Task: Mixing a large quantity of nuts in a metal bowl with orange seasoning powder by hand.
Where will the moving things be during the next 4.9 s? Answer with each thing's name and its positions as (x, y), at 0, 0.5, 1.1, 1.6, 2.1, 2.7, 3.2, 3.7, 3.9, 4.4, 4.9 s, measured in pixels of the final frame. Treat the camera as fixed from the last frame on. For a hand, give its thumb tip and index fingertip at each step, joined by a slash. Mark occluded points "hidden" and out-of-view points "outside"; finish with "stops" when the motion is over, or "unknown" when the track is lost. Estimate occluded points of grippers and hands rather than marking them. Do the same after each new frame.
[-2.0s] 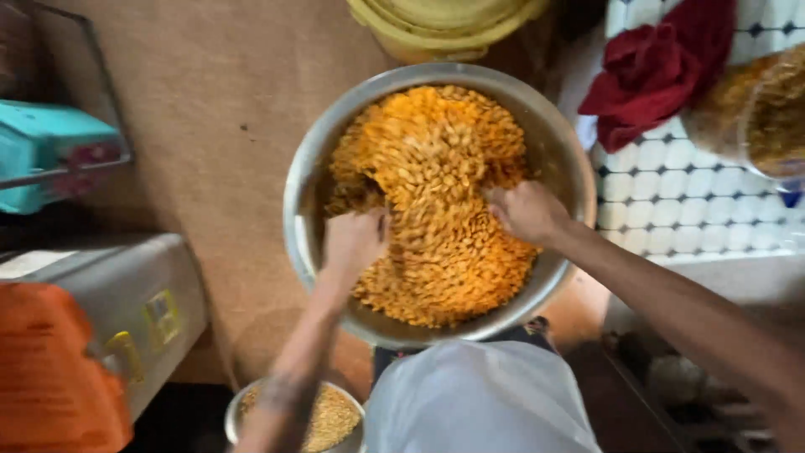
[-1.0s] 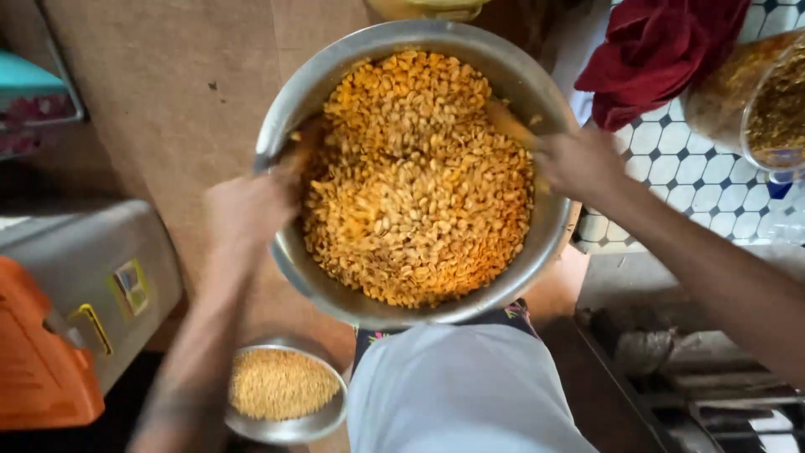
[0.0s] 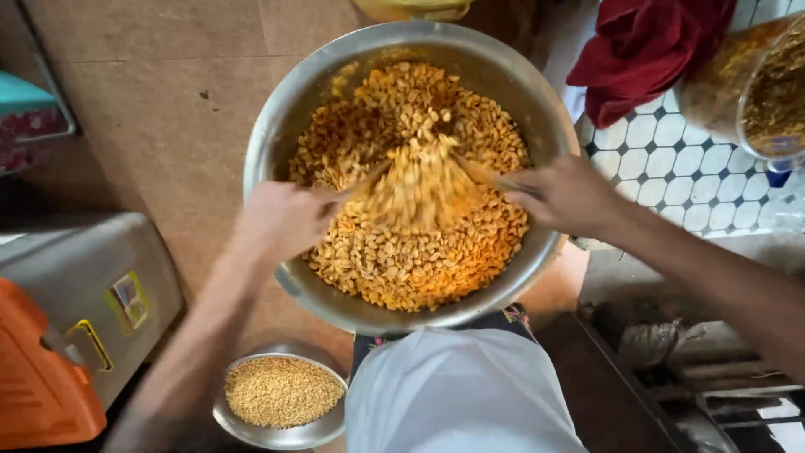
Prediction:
wooden spatula: (361, 185) (294, 243) (327, 246) (346, 212) (347, 240) (282, 192) (336, 172) (354, 180) (304, 136) (301, 236) (344, 251)
wooden spatula: (494, 180) (535, 215) (491, 228) (477, 197) (488, 218) (519, 169) (482, 155) (476, 172) (505, 128) (531, 217) (500, 241)
left hand: (336, 213)/(336, 213) (282, 300)/(269, 287) (336, 260)/(331, 270) (362, 222)/(353, 224) (352, 247)/(341, 265) (278, 226)/(268, 234) (338, 198)/(335, 194) (350, 203)/(350, 189) (274, 180)/(277, 189) (305, 260)/(291, 268) (357, 275)/(361, 272)
right hand: (508, 196)/(508, 190) (567, 272)/(576, 271) (482, 248)/(502, 246) (469, 212)/(473, 210) (488, 229)/(486, 222) (527, 200)/(532, 196) (493, 188)/(488, 178) (480, 194)/(476, 184) (525, 165)/(528, 160) (539, 241)/(529, 230) (495, 263)/(491, 263)

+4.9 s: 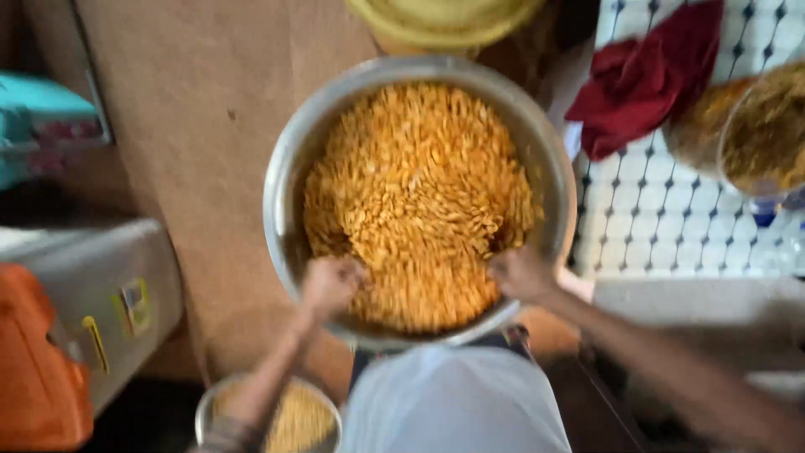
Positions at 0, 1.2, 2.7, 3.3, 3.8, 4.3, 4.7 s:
wooden spatula: (348, 255) (380, 303) (363, 277) (382, 309) (389, 302) (360, 264) (364, 251)
wooden spatula: (498, 255) (469, 300) (492, 266) (483, 295) (469, 285) (483, 249) (484, 240)
left hand: (359, 280)/(364, 277) (381, 313)/(381, 320) (367, 291)/(355, 296) (387, 306)/(375, 333) (391, 309)/(391, 312) (358, 280)/(359, 289) (370, 259)/(369, 263)
right hand: (493, 276)/(489, 277) (469, 316)/(478, 320) (501, 282)/(491, 274) (483, 307)/(491, 317) (472, 304)/(470, 300) (480, 263)/(481, 263) (480, 248)/(482, 242)

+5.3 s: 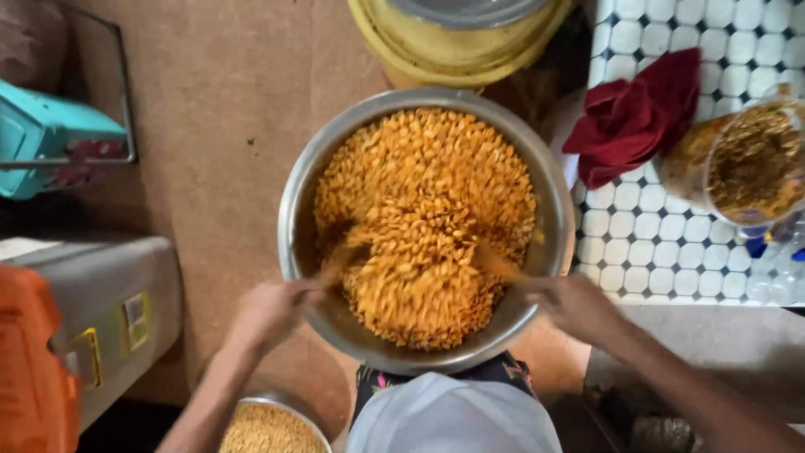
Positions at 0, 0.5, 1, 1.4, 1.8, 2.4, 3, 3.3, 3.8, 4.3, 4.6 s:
wooden spatula: (333, 269) (323, 299) (380, 321) (393, 338) (334, 309) (384, 323) (385, 315) (319, 287) (339, 280) (361, 259) (311, 276)
wooden spatula: (506, 271) (521, 279) (482, 309) (479, 314) (534, 289) (495, 300) (481, 298) (531, 260) (516, 248) (487, 244) (528, 246)
left hand: (312, 298)/(320, 289) (307, 327)/(306, 339) (385, 321)/(384, 331) (403, 321)/(402, 362) (325, 339)/(325, 353) (386, 336)/(386, 345) (392, 326)/(391, 327) (325, 310)/(318, 310) (342, 288)/(345, 276) (375, 278)/(374, 279) (312, 286)/(303, 298)
right hand: (529, 300)/(526, 297) (540, 293)/(549, 305) (476, 307)/(504, 332) (471, 308)/(487, 340) (553, 316)/(553, 325) (493, 320)/(504, 318) (486, 325)/(489, 322) (537, 283)/(545, 284) (515, 265)/(516, 266) (485, 261)/(491, 260) (526, 272)/(535, 274)

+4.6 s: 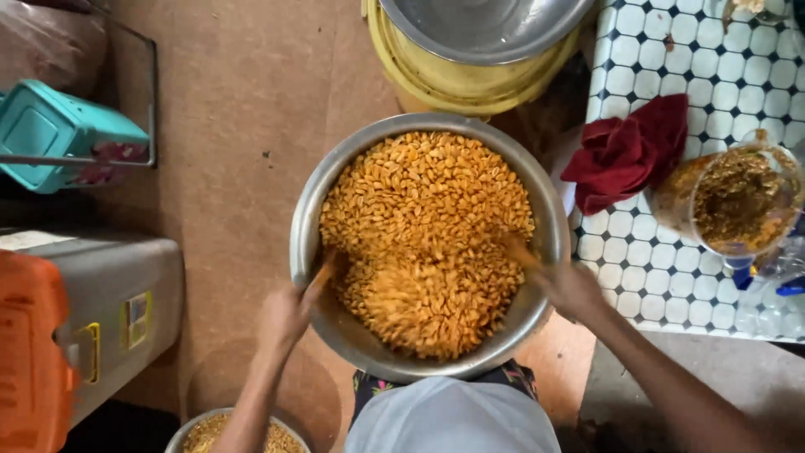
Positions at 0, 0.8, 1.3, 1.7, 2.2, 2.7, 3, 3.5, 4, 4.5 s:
wooden spatula: (320, 278) (311, 256) (329, 240) (336, 222) (368, 220) (373, 220) (385, 183) (365, 189) (373, 274) (354, 290)
wooden spatula: (526, 260) (531, 256) (513, 229) (507, 213) (491, 218) (475, 226) (477, 187) (498, 190) (493, 284) (492, 306)
left hand: (320, 287)/(310, 300) (302, 284)/(294, 288) (324, 255)/(331, 250) (332, 249)/(326, 256) (362, 238)/(361, 240) (363, 241)/(350, 245) (366, 230)/(353, 234) (340, 212)/(339, 215) (362, 296)/(353, 305) (346, 316)/(341, 324)
right hand: (523, 284)/(532, 288) (547, 289)/(556, 289) (511, 256)/(518, 255) (512, 245)/(524, 251) (494, 239)/(492, 236) (486, 247)/(477, 235) (487, 224)/(484, 216) (516, 227)/(507, 215) (496, 306)/(490, 298) (503, 327)/(504, 319)

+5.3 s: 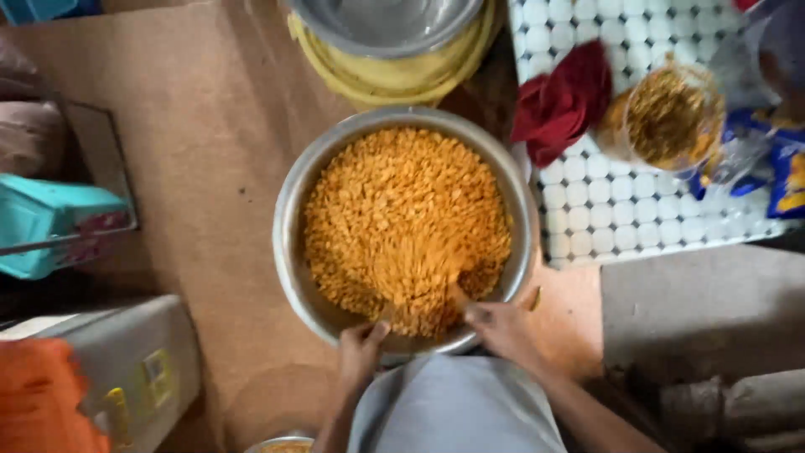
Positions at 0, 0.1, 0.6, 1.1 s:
wooden spatula: (384, 320) (350, 318) (331, 327) (465, 228)
wooden spatula: (463, 302) (472, 300) (513, 310) (571, 250)
left hand: (385, 334)/(385, 342) (337, 343)/(331, 364) (305, 351)/(302, 347) (497, 260)/(491, 252)
right hand: (470, 322)/(474, 332) (495, 327)/(487, 318) (522, 342)/(525, 321) (577, 300)/(567, 288)

